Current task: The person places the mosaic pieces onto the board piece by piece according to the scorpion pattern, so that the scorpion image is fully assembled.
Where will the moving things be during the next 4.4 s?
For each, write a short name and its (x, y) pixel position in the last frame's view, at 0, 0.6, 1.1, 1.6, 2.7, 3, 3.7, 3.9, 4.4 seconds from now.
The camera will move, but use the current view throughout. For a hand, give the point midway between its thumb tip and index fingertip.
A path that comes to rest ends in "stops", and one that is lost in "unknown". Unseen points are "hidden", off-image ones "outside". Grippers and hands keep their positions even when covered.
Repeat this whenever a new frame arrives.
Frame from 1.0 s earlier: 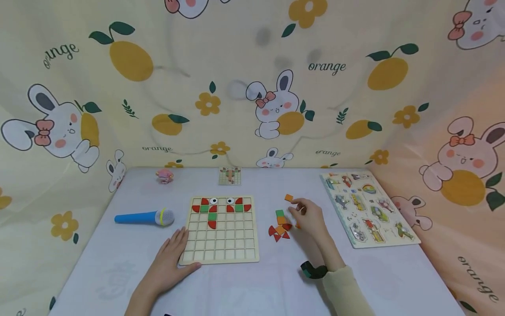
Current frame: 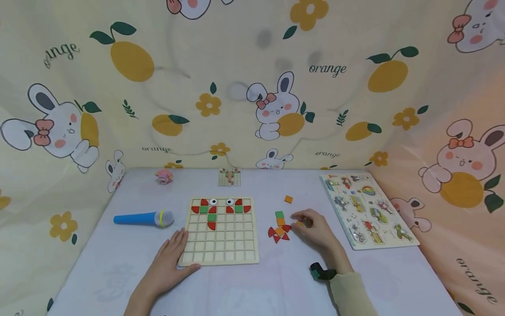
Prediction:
green square tile: (279, 214) (279, 214) (279, 214) (279, 214) (281, 212) (280, 209) (236, 214) (231, 216) (230, 217)
right hand: (296, 221) (301, 226) (296, 218) (286, 214) (286, 213) (287, 210) (244, 215) (239, 216) (237, 218)

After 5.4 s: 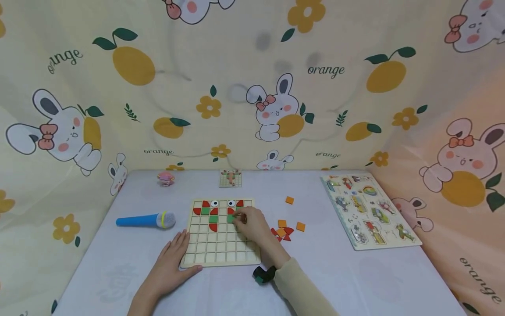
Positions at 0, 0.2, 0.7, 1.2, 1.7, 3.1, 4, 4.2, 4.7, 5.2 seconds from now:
red quarter-circle tile: (289, 231) (289, 231) (289, 231) (289, 231) (288, 230) (277, 218) (233, 228) stops
right hand: (238, 217) (249, 213) (295, 214) (302, 229) (292, 232) (281, 220) (237, 229) (238, 226) (236, 229) (232, 228)

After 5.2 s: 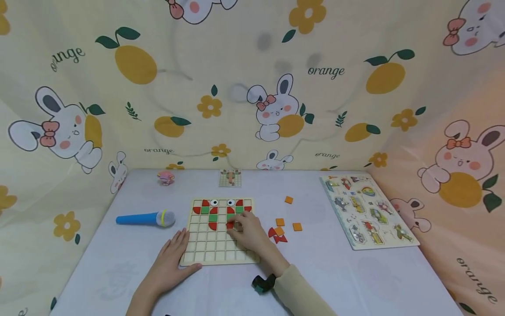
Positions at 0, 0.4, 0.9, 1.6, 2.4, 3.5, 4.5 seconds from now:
orange square tile: (289, 200) (289, 200) (289, 200) (289, 200) (289, 199) (260, 200) (222, 209)
right hand: (232, 227) (235, 225) (234, 225) (259, 211) (296, 200) (267, 201) (229, 210)

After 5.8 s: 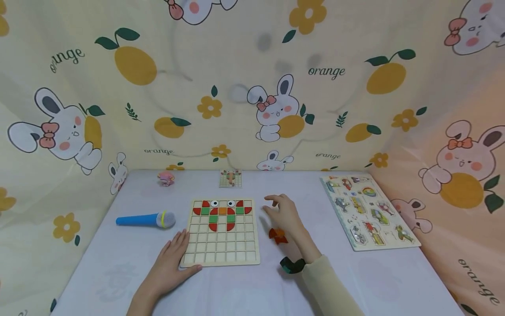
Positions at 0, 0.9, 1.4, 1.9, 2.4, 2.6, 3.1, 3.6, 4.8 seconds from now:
orange square tile: (280, 223) (281, 223) (280, 221) (259, 213) (229, 214) (224, 215) (222, 218) stops
right hand: (268, 203) (286, 223) (285, 221) (265, 215) (235, 215) (230, 216) (228, 220) (228, 218) (302, 230)

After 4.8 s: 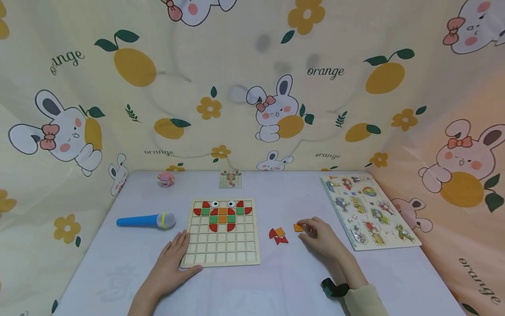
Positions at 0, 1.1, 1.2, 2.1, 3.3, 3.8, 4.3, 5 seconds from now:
orange square tile: (298, 227) (240, 214) (233, 214) (222, 227) stops
orange square tile: (280, 232) (280, 232) (280, 232) (280, 232) (280, 233) (280, 233) (280, 227) (228, 228)
right hand: (302, 230) (245, 215) (238, 216) (225, 229) (288, 233) (286, 234) (284, 228) (236, 229)

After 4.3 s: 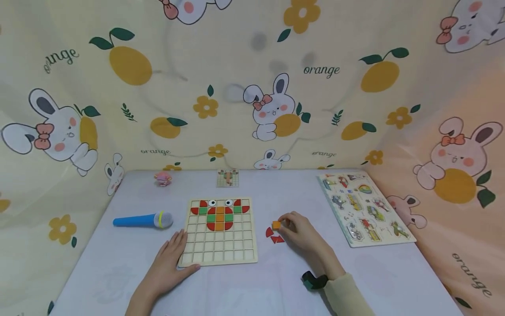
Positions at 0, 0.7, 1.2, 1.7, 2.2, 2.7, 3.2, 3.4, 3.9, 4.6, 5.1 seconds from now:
orange square tile: (277, 226) (226, 226) (220, 239) stops
red quarter-circle tile: (269, 232) (269, 232) (269, 232) (269, 232) (269, 232) (269, 232) (269, 232) (269, 232) (269, 231) (257, 221) (220, 242)
right hand: (282, 226) (233, 227) (226, 239) (225, 236) (224, 236) (245, 224) (285, 232) (284, 238) (275, 234) (263, 224) (227, 243)

